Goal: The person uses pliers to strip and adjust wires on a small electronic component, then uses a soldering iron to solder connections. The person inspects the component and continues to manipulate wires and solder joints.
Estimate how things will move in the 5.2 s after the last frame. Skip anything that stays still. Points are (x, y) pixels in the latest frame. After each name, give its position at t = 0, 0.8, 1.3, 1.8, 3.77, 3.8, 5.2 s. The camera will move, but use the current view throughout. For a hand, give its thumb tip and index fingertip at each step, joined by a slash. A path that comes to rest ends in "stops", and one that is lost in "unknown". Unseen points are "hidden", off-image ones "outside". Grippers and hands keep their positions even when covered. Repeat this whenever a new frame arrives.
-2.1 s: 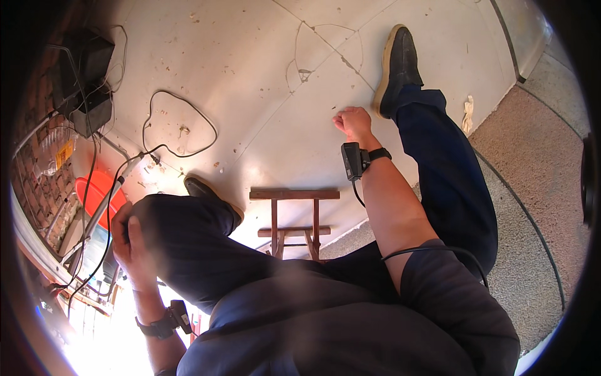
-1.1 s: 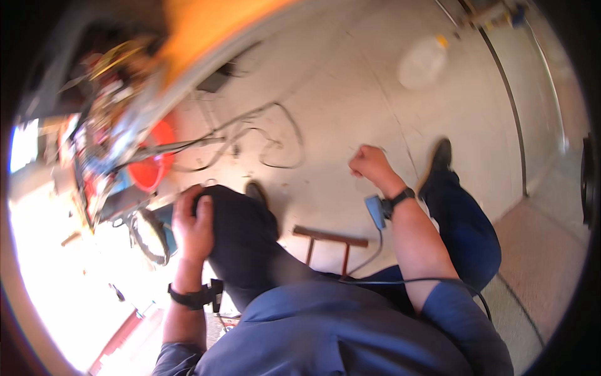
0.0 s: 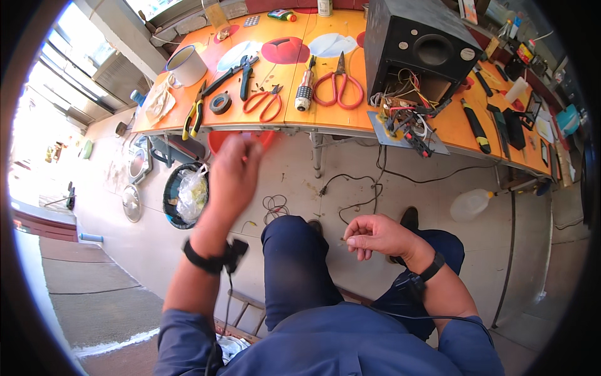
yellow-handled needle-nose pliers: (195, 113) (195, 113) (195, 113) (195, 113) (184, 116) (183, 117) (290, 168)
left hand: (258, 149)/(254, 148) (277, 77)/(277, 78) (239, 92)/(236, 91) (234, 158)/(229, 158) (182, 128)/(171, 128) (180, 128)/(171, 131) (299, 227)/(298, 186)
right hand: (348, 242)/(345, 242) (353, 232)/(350, 225) (354, 225)/(350, 217) (351, 225)/(349, 222) (372, 230)/(364, 220) (373, 229)/(365, 219) (431, 144)/(411, 158)

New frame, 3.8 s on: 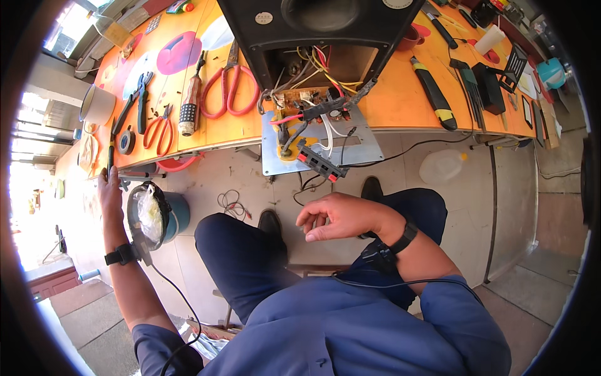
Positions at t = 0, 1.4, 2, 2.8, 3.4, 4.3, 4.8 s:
yellow-handled needle-nose pliers: (111, 154) (175, 230) (222, 225) (299, 226) (299, 201) (326, 213) (322, 218)
black and red speaker terminal block with wires: (320, 164) (326, 162) (354, 140) (371, 122) (371, 122) (371, 131) (368, 135)
left hand: (112, 166)/(109, 168) (217, 264)/(205, 223) (254, 263)/(253, 223) (290, 262)/(302, 237) (291, 240)/(297, 212) (316, 253)/(318, 222) (312, 253)/(315, 227)
right hand: (308, 240)/(301, 225) (356, 145)/(331, 164) (370, 126)/(372, 129) (378, 117)/(377, 101) (376, 120)/(374, 101) (374, 144)/(372, 117) (369, 146)/(370, 120)

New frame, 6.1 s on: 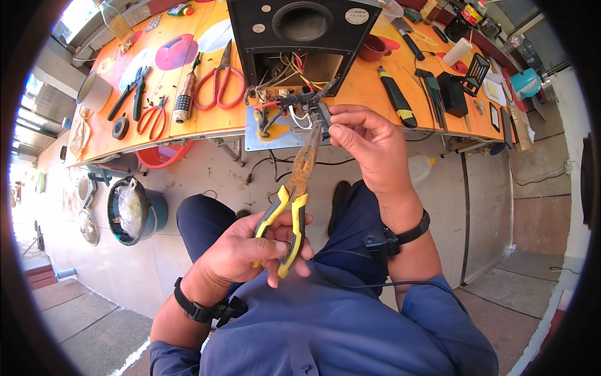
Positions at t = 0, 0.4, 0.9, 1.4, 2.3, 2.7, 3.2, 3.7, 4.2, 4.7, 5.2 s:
yellow-handled needle-nose pliers: (294, 193) (281, 191) (276, 193) (271, 195) (262, 193) (257, 190) (258, 191) (255, 191) (248, 192) stops
black and red speaker terminal block with wires: (321, 118) (319, 122) (319, 124) (312, 126) (307, 118) stops
left hand: (281, 247)/(308, 220) (276, 237)/(283, 218) (267, 236)/(267, 208) (257, 234)/(261, 204) (244, 233)/(246, 200) (241, 231)/(241, 197) (246, 227)/(244, 199) (243, 232)/(243, 207) (238, 233)/(242, 220) stops
right hand: (333, 130)/(332, 121) (332, 131)/(327, 107) (330, 134)/(319, 106) (320, 127)/(312, 104) (309, 121)/(306, 102) stops

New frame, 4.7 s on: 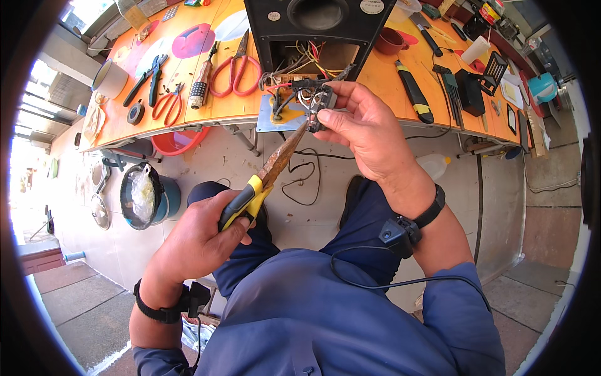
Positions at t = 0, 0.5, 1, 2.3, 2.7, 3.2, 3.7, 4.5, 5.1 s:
yellow-handled needle-nose pliers: (261, 182) (263, 181) (266, 180) (249, 176) (232, 173) (229, 167) (225, 164) (240, 191) (256, 203)
black and red speaker terminal block with wires: (321, 107) (320, 108) (320, 106) (313, 107) (309, 106) (304, 104) (303, 104) (299, 113) (297, 120)
left hand: (248, 220)/(250, 207) (246, 218)/(249, 204) (249, 220)/(250, 205) (226, 214)/(235, 189) (201, 213)/(215, 179) (191, 201)/(195, 162) (187, 192)/(192, 154) (234, 228)/(238, 218) (247, 246)/(256, 226)
right hand: (322, 110)/(322, 90) (319, 111)/(320, 90) (319, 111)/(319, 88) (309, 110)/(314, 89) (305, 109)/(308, 90) (300, 108)/(308, 91) (299, 109)/(310, 91) (301, 116)/(310, 99) (297, 126)/(310, 108)

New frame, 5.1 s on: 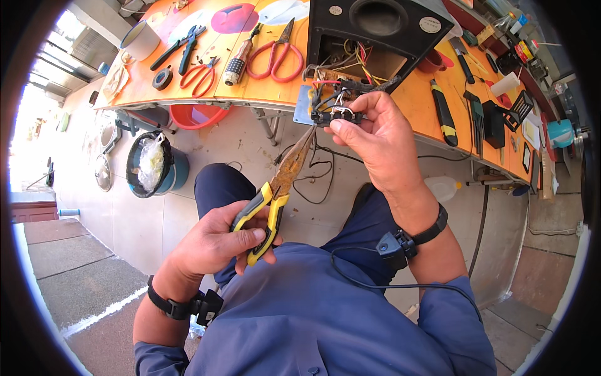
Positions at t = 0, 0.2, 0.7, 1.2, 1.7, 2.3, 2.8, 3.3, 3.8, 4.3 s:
yellow-handled needle-nose pliers: (277, 192) (280, 190) (286, 190) (279, 189) (268, 174) (264, 173) (261, 172) (260, 172) (259, 172) (260, 178)
left hand: (260, 234)/(271, 215) (261, 231)/(278, 214) (272, 235)/(292, 219) (266, 229)/(277, 214) (250, 212)/(253, 187) (241, 210)/(244, 180) (240, 204)/(243, 178) (237, 206)/(245, 174) (234, 202)/(242, 176) (244, 207)/(245, 185)
right hand: (335, 123)/(349, 108) (335, 125)/(349, 107) (331, 127)/(347, 112) (331, 128)/(348, 112) (328, 129)/(345, 114) stops

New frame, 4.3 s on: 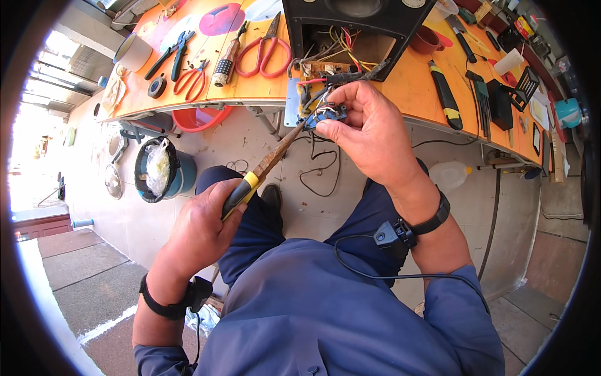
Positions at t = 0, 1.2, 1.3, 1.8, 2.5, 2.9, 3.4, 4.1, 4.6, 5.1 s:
yellow-handled needle-nose pliers: (255, 177) (251, 177) (251, 177) (228, 158) (227, 134) (228, 133) (228, 132) (229, 130) stops
left hand: (241, 207)/(240, 185) (238, 207)/(240, 194) (238, 207)/(241, 194) (209, 190)/(217, 153) (182, 149)/(201, 113) (183, 145)/(201, 109) (180, 145)/(203, 105) (185, 142)/(207, 106) (186, 139)/(207, 108) (193, 146)/(203, 113)

